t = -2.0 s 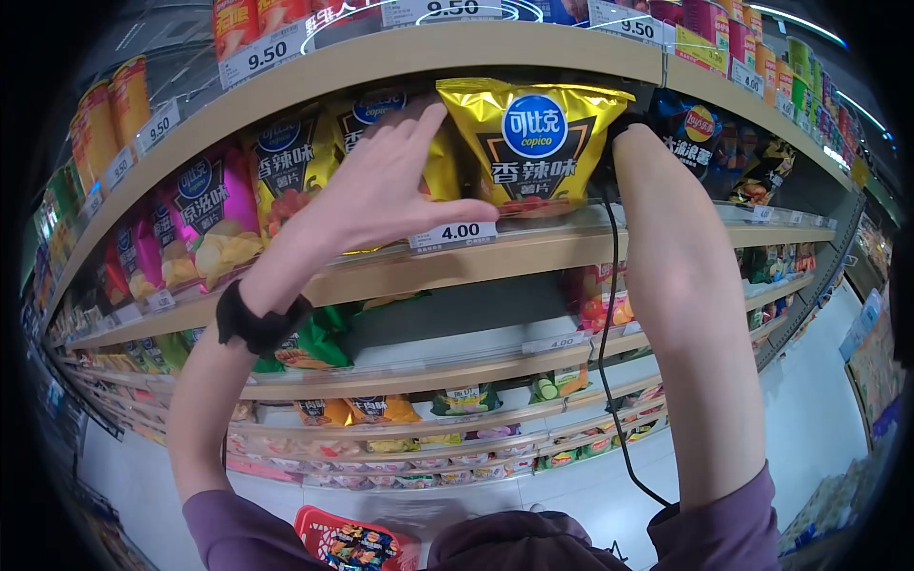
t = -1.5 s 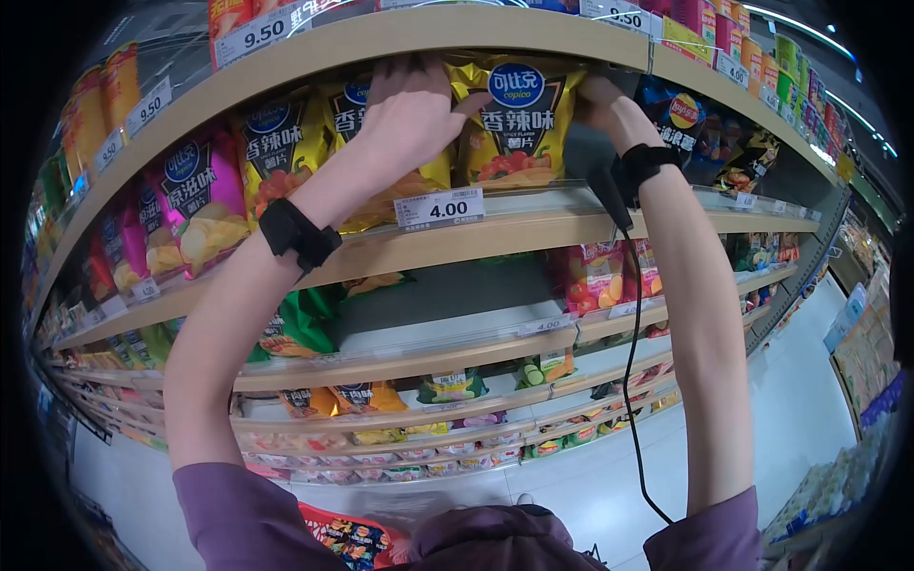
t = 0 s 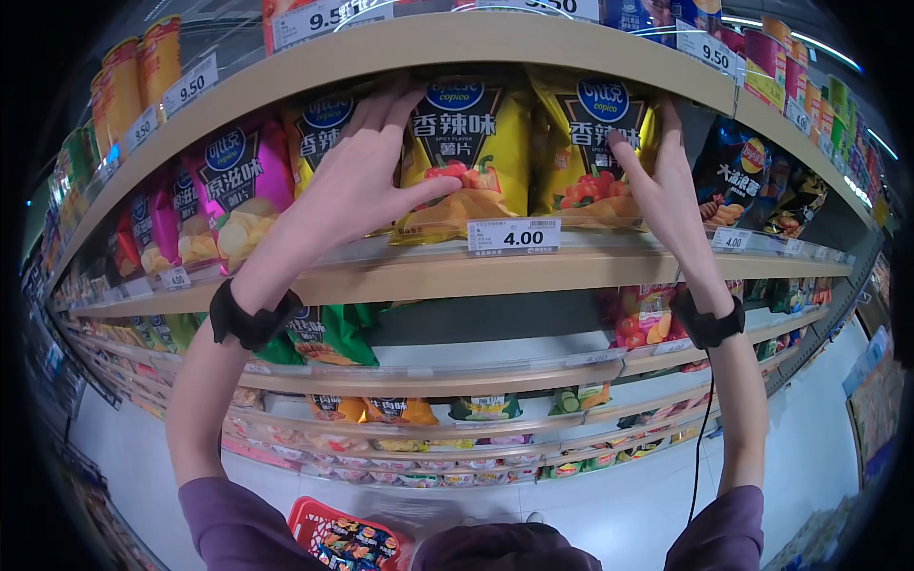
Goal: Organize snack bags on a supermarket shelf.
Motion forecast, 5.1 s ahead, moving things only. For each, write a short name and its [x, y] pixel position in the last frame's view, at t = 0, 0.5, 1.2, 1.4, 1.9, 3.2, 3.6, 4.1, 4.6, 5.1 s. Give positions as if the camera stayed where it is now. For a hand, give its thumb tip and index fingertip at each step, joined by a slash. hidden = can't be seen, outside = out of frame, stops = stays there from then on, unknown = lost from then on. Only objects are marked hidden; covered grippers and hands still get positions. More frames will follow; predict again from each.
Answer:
yellow Copico spicy chip bag: [597, 154] [605, 160] [614, 164] [614, 164] [614, 164] [601, 161] [586, 145] stops
yellow Copico spicy chip bag: [328, 160] [328, 160] [328, 160] [328, 160] [328, 160] [328, 160] [328, 160] [336, 171] [349, 172] [352, 175]
pink Copico original chip bag: [243, 193] [243, 193] [243, 193] [243, 193] [243, 193] [243, 193] [243, 193] [240, 191] [250, 189] [265, 182]
left hand: [451, 181]/[418, 86] [430, 172]/[387, 164] [454, 179]/[405, 167] [449, 199]/[399, 181] [471, 154]/[410, 155] [450, 177]/[407, 155] [390, 188]/[356, 149] [289, 206]/[260, 169] [237, 224]/[206, 190] [260, 210]/[223, 158]
right hand: [614, 140]/[670, 94] [644, 118]/[654, 117] [497, 106]/[507, 66] [480, 110]/[488, 67] [500, 129]/[499, 79] [642, 119]/[632, 125] [655, 141]/[682, 122] [333, 136]/[333, 89] [285, 138]/[308, 96] [291, 118]/[307, 90]

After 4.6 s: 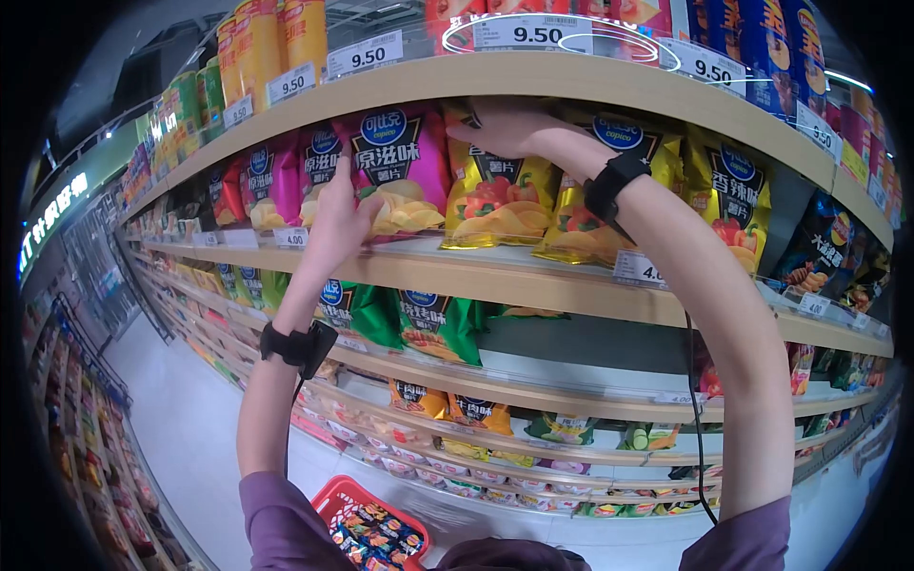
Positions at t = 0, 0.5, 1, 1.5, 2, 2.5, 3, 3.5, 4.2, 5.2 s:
yellow Copico spicy chip bag: [607, 188] [607, 188] [607, 188] [607, 188] [631, 187] [631, 187] [622, 191] [618, 188] [631, 197] [650, 198]
yellow Copico spicy chip bag: [498, 178] [506, 183] [511, 183] [521, 169] [521, 169] [521, 169] [523, 176] [522, 174] [518, 179] [510, 175]
pink Copico original chip bag: [396, 171] [411, 169] [414, 171] [403, 171] stops
left hand: [384, 201]/[352, 161] [408, 193]/[374, 135] [387, 183]/[382, 129] [491, 202]/[462, 139] [618, 239]/[584, 168] [595, 202]/[558, 192] [525, 175]/[462, 119] [527, 125]/[489, 146] [493, 111]/[485, 136] [545, 171]/[513, 118]
right hand: [448, 132]/[468, 97] [461, 115]/[474, 92] [464, 125]/[469, 101] [669, 192]/[703, 143] [731, 221]/[768, 187] [741, 227]/[775, 188] [598, 200]/[630, 138] [589, 207]/[609, 134] [611, 208]/[625, 137] [752, 198]/[787, 182]

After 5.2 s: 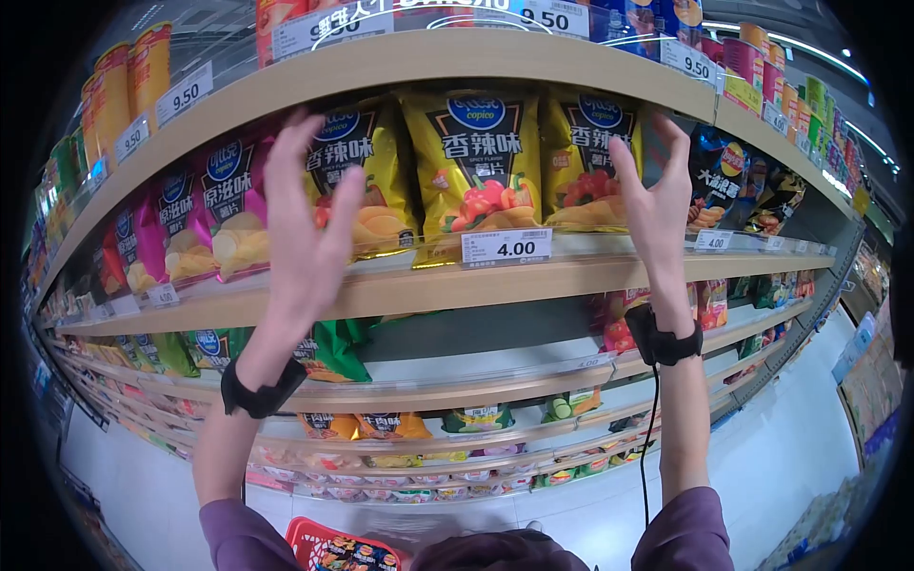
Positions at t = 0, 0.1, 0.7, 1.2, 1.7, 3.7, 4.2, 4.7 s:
red shopping basket with snacks: [344, 555] [344, 555] [344, 555] [344, 555] [344, 555] outside outside outside
left hand: [355, 173]/[318, 124] [424, 211]/[424, 157] [487, 226]/[500, 187] [499, 257]/[492, 187] [482, 409]/[482, 358] outside outside/[332, 569] outside/[335, 570]
right hand: [613, 145]/[657, 121] [614, 145]/[662, 125] [617, 145]/[609, 142] [630, 142]/[621, 146] [602, 341]/[606, 310] outside outside outside

